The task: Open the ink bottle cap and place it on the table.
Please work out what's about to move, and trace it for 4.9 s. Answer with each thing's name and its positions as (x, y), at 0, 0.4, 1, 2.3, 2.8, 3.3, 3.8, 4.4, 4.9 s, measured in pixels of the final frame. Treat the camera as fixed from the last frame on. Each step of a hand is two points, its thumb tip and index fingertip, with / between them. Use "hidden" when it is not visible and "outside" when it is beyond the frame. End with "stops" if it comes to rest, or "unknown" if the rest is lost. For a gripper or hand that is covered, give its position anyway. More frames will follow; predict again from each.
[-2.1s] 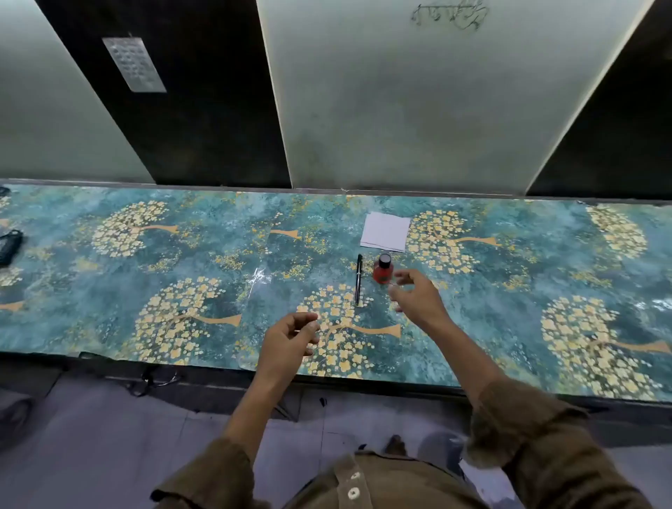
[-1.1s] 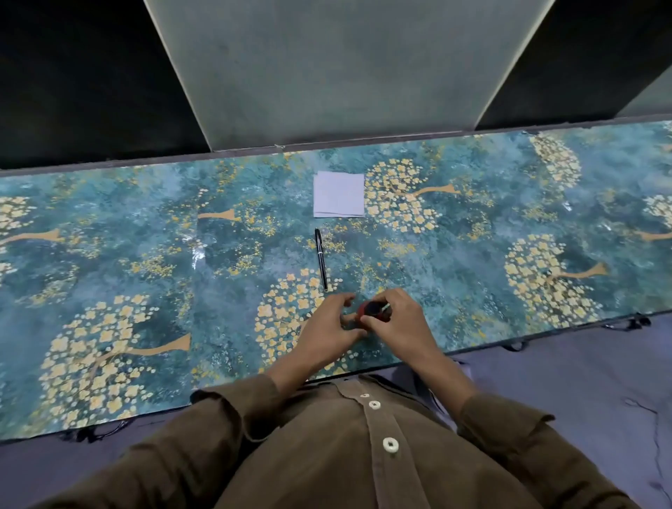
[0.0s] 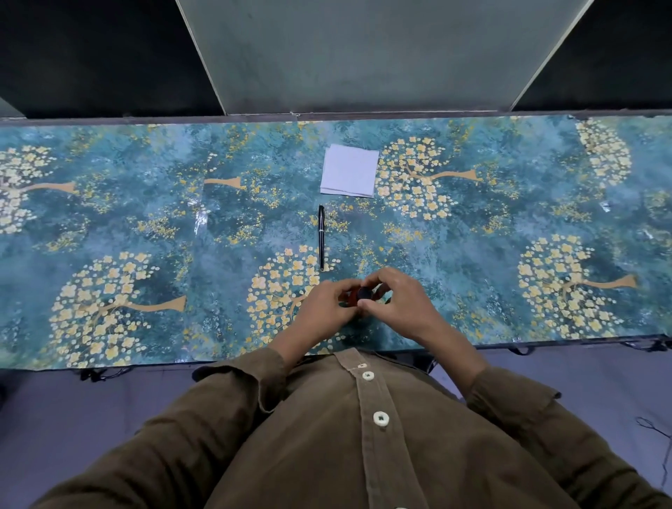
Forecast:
red ink bottle: (353, 299) (355, 298) (354, 297) (353, 297) (354, 298) (362, 300) (378, 277) (381, 262) (383, 261)
black ink bottle cap: (364, 294) (365, 294) (365, 294) (364, 293) (365, 293) (386, 276) (423, 277) (403, 259) (404, 257)
left hand: (366, 310)/(370, 286) (364, 311)/(370, 287) (363, 311)/(368, 288) (362, 310)/(369, 289) (363, 309)/(371, 288) (374, 316)/(368, 283) (394, 292)/(381, 272) (392, 277)/(375, 247) (334, 291)/(330, 275)
right hand: (361, 302)/(363, 287) (364, 303)/(367, 288) (368, 304)/(359, 286) (360, 303)/(362, 287) (359, 301)/(365, 284) (383, 282)/(376, 263) (416, 286)/(419, 277) (417, 267)/(417, 264) (404, 295)/(408, 296)

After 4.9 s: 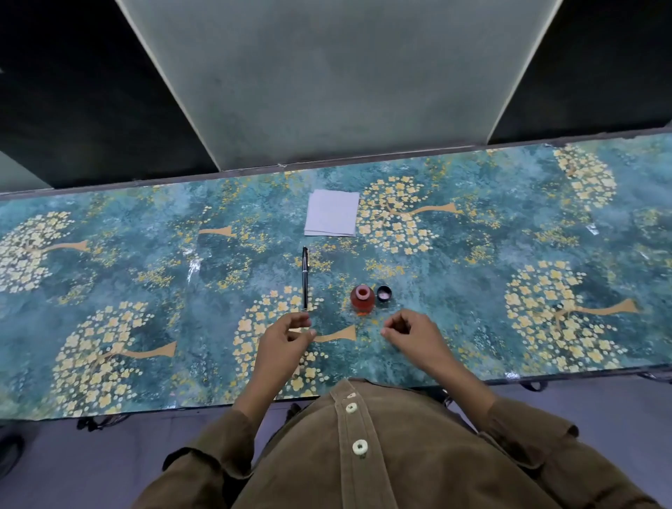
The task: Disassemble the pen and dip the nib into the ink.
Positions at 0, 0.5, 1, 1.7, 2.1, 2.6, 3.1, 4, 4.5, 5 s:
black pen cap: (304, 259) (304, 259) (300, 269) (260, 273) (288, 285) (283, 285) (270, 285) (272, 313) (265, 315) (265, 315)
black pen barrel: (306, 292) (306, 292) (300, 301) (267, 328) (274, 352) (270, 322) (262, 321) (203, 356) (205, 345) (251, 298)
pen nib section: hidden hidden hidden hidden hidden hidden hidden (204, 334) (205, 317) (260, 265)
left hand: (313, 330)/(309, 315) (246, 330)/(245, 318) (201, 343)/(202, 333) (264, 294)/(270, 295) (279, 315)/(289, 323) (272, 302)/(280, 324) (259, 301)/(268, 326) (211, 351)/(217, 343) (208, 339)/(209, 336) (254, 298)/(258, 296)
right hand: (383, 332)/(387, 332) (296, 312)/(305, 306) (296, 302)/(302, 314) (259, 324)/(275, 325) (281, 292)/(280, 291) (276, 293)/(275, 300) (263, 292)/(264, 300) (268, 312)/(275, 316) (254, 311)/(255, 321) (248, 275)/(250, 279)

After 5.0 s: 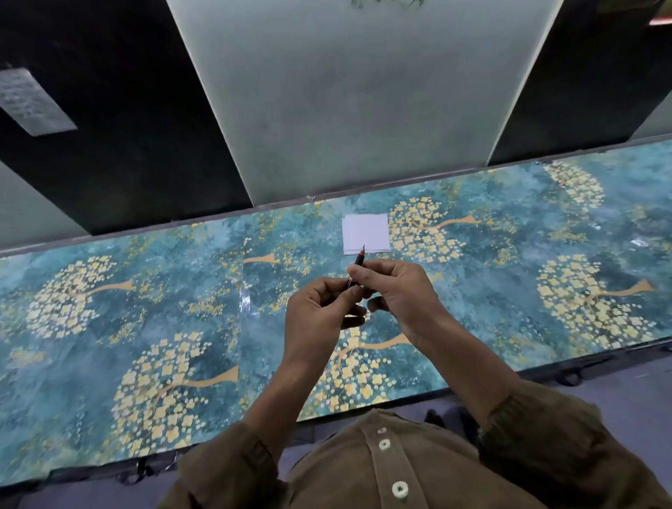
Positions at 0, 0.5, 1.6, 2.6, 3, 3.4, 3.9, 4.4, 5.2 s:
black pen barrel: (350, 292) (370, 276) (361, 291) (316, 322) (318, 316) (330, 303) (309, 319) (297, 324) (339, 344)
pen nib section: (359, 260) (377, 241) (365, 260) (322, 294) (327, 288) (335, 273) (350, 287) (344, 320) (343, 318)
left hand: (357, 289)/(358, 288) (378, 270)/(380, 267) (368, 288)/(369, 283) (311, 315)/(323, 317) (327, 310)/(322, 305) (335, 296)/(331, 293) (308, 293)/(310, 290) (280, 304)/(281, 304) (323, 359)/(331, 352)
right hand: (351, 269)/(348, 275) (372, 250)/(367, 254) (364, 268)/(358, 269) (317, 299)/(311, 301) (325, 294)/(319, 295) (332, 281)/(333, 285) (346, 290)/(350, 295) (345, 320)/(351, 330) (328, 345)/(328, 347)

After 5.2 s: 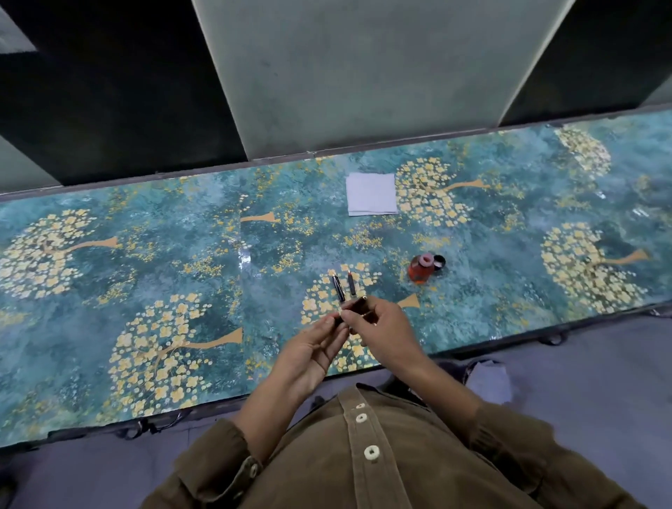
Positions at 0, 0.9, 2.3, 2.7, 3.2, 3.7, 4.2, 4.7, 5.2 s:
black pen barrel: (354, 309) (381, 275) (359, 275) stops
red pen ink converter: (338, 322) (338, 297) (437, 247) (432, 247) (428, 255) stops
left hand: (335, 324)/(343, 317) (336, 305)/(338, 302) (440, 248)/(446, 249) (434, 247)/(437, 246) (427, 257)/(434, 256) (426, 256)/(432, 256) (427, 256)/(431, 255) (423, 258)/(428, 254) (422, 260)/(426, 253)
right hand: (344, 310)/(342, 312) (376, 270)/(376, 278) (443, 242)/(436, 238) (438, 242)/(432, 235) (431, 247)/(429, 248) (429, 250)/(426, 248) (432, 251)/(429, 247) (434, 252)/(432, 250) (435, 253)/(433, 251)

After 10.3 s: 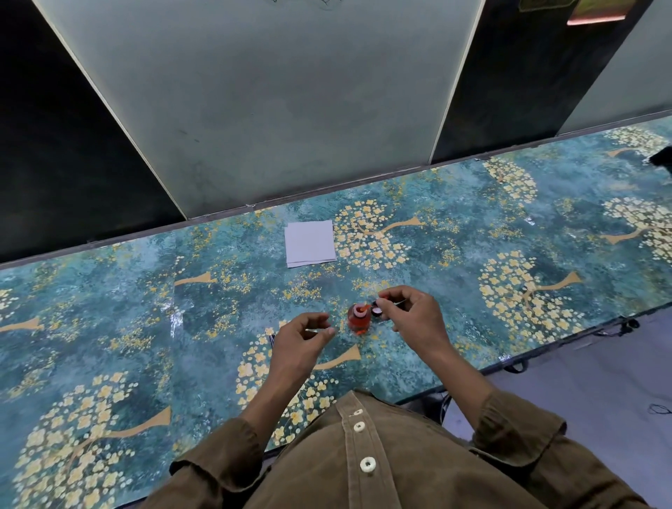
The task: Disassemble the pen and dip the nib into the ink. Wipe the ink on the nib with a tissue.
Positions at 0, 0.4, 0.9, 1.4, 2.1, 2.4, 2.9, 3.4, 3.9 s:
red pen ink converter: (373, 305) (376, 311) (332, 331) (301, 347) (350, 344) (345, 353) (274, 324) (235, 310) (233, 309)
left hand: (333, 329)/(329, 317) (313, 348)/(312, 336) (319, 352)/(321, 346) (304, 359)/(306, 359) (352, 354)/(351, 358) (347, 365)/(347, 368) (281, 336)/(281, 339) (239, 320)/(240, 324) (240, 319)/(241, 323)
right hand: (379, 300)/(380, 299) (389, 309)/(388, 309) (341, 348)/(341, 342) (307, 371)/(307, 368) (350, 354)/(348, 352) (343, 359)/(343, 360) (293, 291)/(294, 294) (288, 258)/(289, 252) (292, 259)/(291, 252)

